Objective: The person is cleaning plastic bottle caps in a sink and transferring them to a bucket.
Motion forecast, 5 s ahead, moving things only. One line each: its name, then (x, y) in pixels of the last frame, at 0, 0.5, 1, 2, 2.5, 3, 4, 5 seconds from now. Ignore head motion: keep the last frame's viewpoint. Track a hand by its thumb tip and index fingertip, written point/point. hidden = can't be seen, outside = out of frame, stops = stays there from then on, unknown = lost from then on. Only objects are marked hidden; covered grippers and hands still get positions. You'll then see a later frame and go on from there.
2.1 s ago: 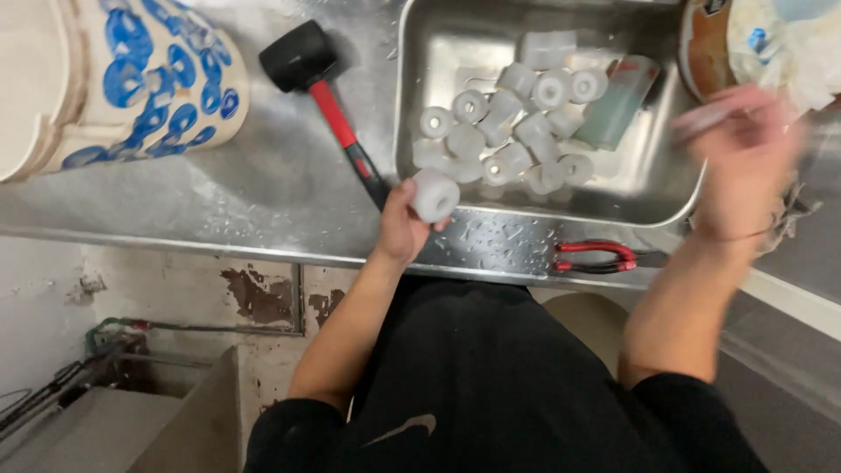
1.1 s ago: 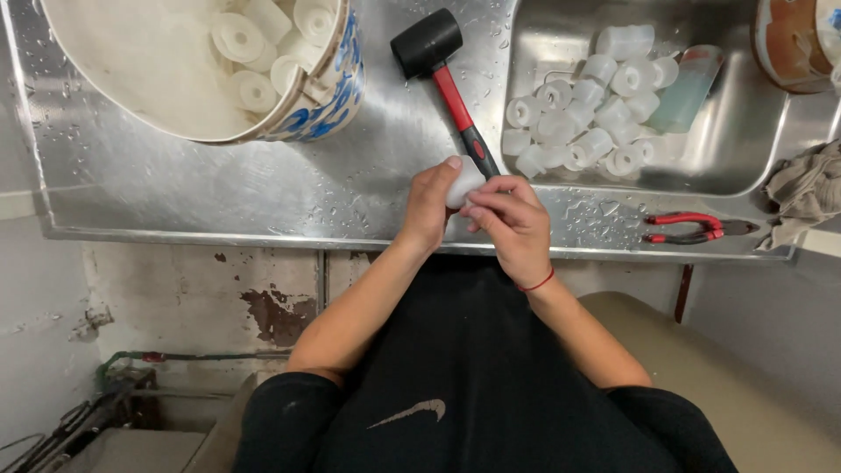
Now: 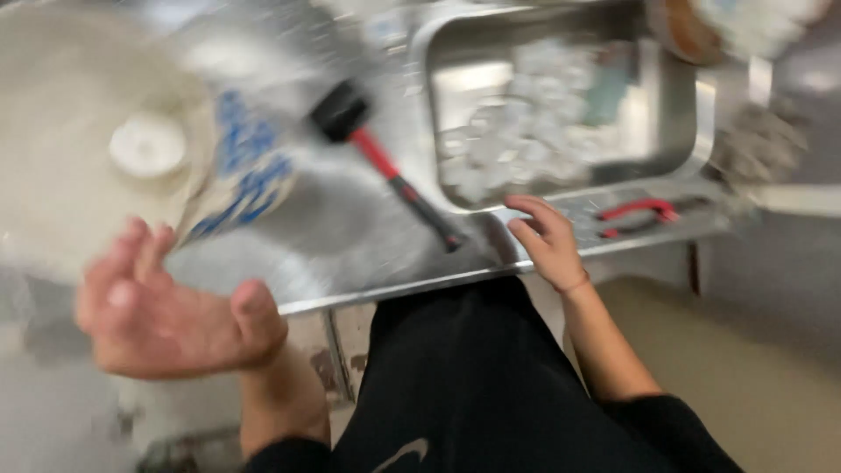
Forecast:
translucent white plastic cap: hidden hidden hidden (437, 216) (377, 247) (98, 176) hidden hidden
translucent white plastic cap: hidden hidden hidden hidden hidden hidden (497, 150) (493, 185)
left hand: (238, 282)/(116, 295) (534, 210)/(527, 195) (497, 153)/(490, 142) (431, 204)/(444, 219) (370, 242)/(381, 246) (223, 279)/(196, 251) (496, 163)/(490, 164) (480, 170)/(491, 202)

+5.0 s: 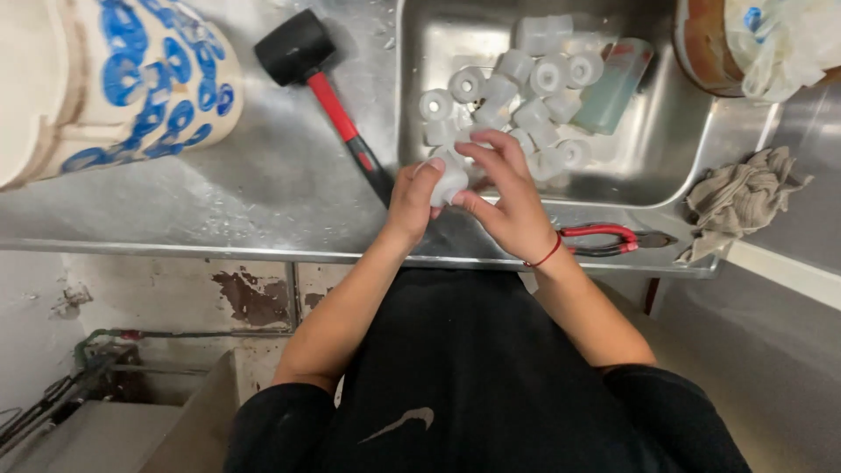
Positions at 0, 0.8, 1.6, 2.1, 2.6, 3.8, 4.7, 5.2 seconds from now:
translucent white plastic cap: (447, 180) (351, 177) (440, 211) (461, 184) (398, 209) hidden hidden hidden
left hand: (441, 159)/(446, 195) (334, 166)/(351, 179) (427, 206)/(437, 209) (451, 182)/(470, 184) (396, 200)/(403, 216) (276, 302)/(269, 266) (358, 196)/(350, 189) (363, 233)/(369, 228)
right hand: (449, 192)/(457, 144) (444, 173)/(447, 164) unknown

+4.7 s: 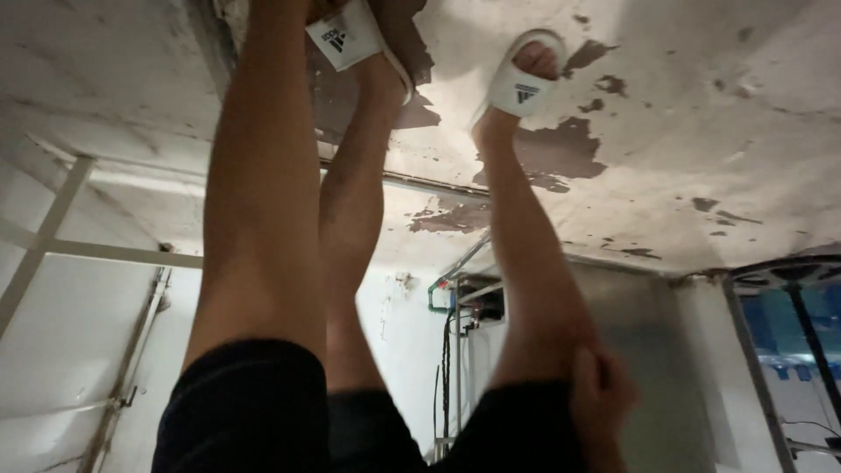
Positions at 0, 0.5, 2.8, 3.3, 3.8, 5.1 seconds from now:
left hand: (308, 17)/(297, 21) (362, 70)/(357, 50) unknown
right hand: (586, 356)/(583, 362) (524, 296)/(529, 303) unknown

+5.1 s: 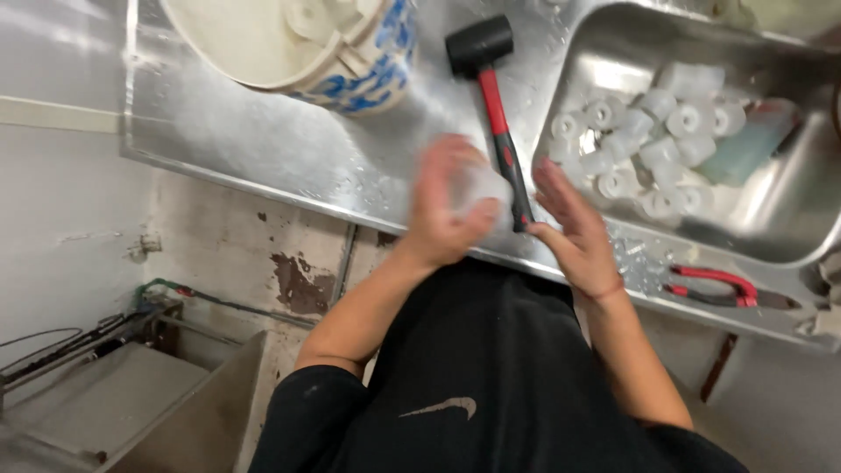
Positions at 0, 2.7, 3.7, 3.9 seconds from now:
translucent white plastic cap: hidden (612, 202) (506, 175) (424, 120)
left hand: (495, 200)/(456, 138) (609, 188)/(616, 215) (516, 160)/(512, 166) (459, 138)/(406, 114)
right hand: (528, 225)/(539, 182) outside (514, 184)/(523, 156) (545, 191)/(567, 146)

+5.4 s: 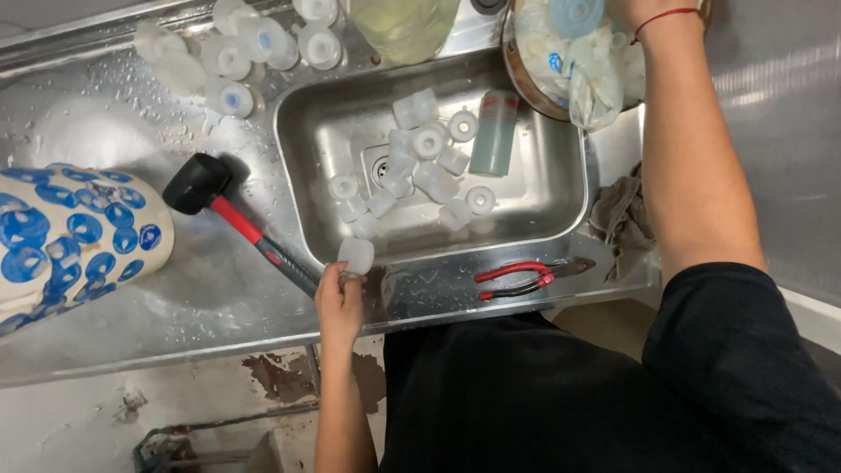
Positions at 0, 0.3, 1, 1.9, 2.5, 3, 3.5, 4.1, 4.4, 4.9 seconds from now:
translucent white plastic cap: (355, 255) (365, 271) (332, 275) (154, 352) hidden hidden hidden hidden hidden hidden
translucent white plastic cap: (428, 141) (428, 141) (428, 141) (428, 141) (428, 141) (416, 144) (369, 281) (374, 261) (340, 277) (250, 325)
left hand: (349, 277)/(352, 267) (355, 271)/(365, 278) (320, 253)/(351, 274) (151, 356)/(150, 333) (272, 229)/(266, 217) (414, 164)/(413, 156) (366, 278)/(371, 279) (352, 245)/(379, 251) (336, 251)/(361, 266) (247, 297)/(271, 316)

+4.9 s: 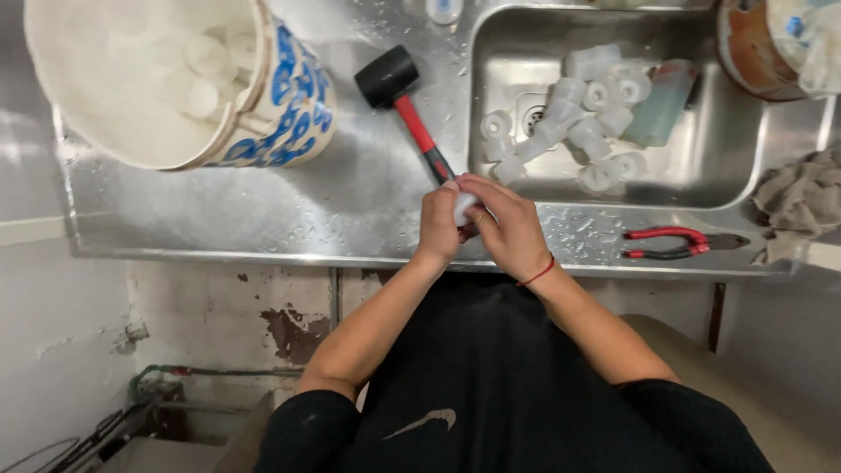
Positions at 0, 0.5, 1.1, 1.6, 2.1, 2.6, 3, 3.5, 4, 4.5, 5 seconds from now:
translucent white plastic cap: (464, 206) (200, 141) hidden hidden hidden hidden hidden hidden hidden hidden hidden
translucent white plastic cap: (495, 125) (495, 125) (497, 121) (521, 122) (526, 194) (591, 177) (531, 214) (521, 171) (473, 196) (375, 218) (223, 10)
left hand: (457, 181)/(473, 207) (285, 171)/(136, 155) (517, 137)/(507, 128) (530, 126)/(526, 123) (527, 189)/(534, 207) (590, 167)/(590, 196) (520, 201)/(537, 211) (513, 147)/(529, 174) (472, 175)/(474, 206) (406, 219)/(384, 199) (438, 126)/(437, 118)
right hand: (466, 206)/(456, 183) (493, 226)/(485, 214) (648, 250)/(631, 252) outside unknown

